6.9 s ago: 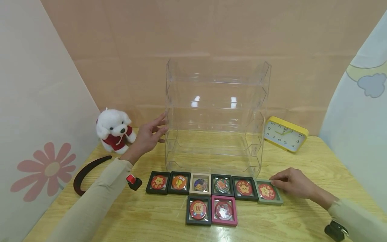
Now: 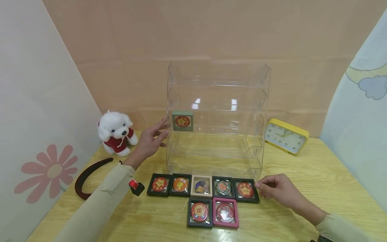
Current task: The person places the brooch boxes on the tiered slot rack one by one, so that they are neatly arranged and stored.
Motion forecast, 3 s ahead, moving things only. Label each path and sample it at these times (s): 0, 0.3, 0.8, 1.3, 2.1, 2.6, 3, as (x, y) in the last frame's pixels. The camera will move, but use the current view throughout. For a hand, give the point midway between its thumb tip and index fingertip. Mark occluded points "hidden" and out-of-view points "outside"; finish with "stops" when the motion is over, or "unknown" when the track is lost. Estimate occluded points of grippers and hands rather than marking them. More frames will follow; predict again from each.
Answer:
black brooch box with red star badge: (246, 190) (246, 190) (246, 190) (247, 194) (248, 197) (251, 198) (251, 188)
right hand: (261, 189) (258, 192) (257, 191) (257, 191) (255, 191) (259, 189) (262, 180)

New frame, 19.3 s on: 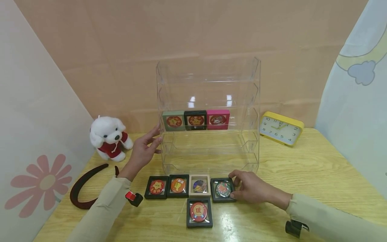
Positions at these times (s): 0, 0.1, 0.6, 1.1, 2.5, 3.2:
black brooch box with dark green and orange badge: (223, 190) (223, 189) (224, 190) (225, 188) (249, 114) (247, 101)
right hand: (232, 190) (233, 190) (234, 190) (235, 184) (267, 107) (263, 96)

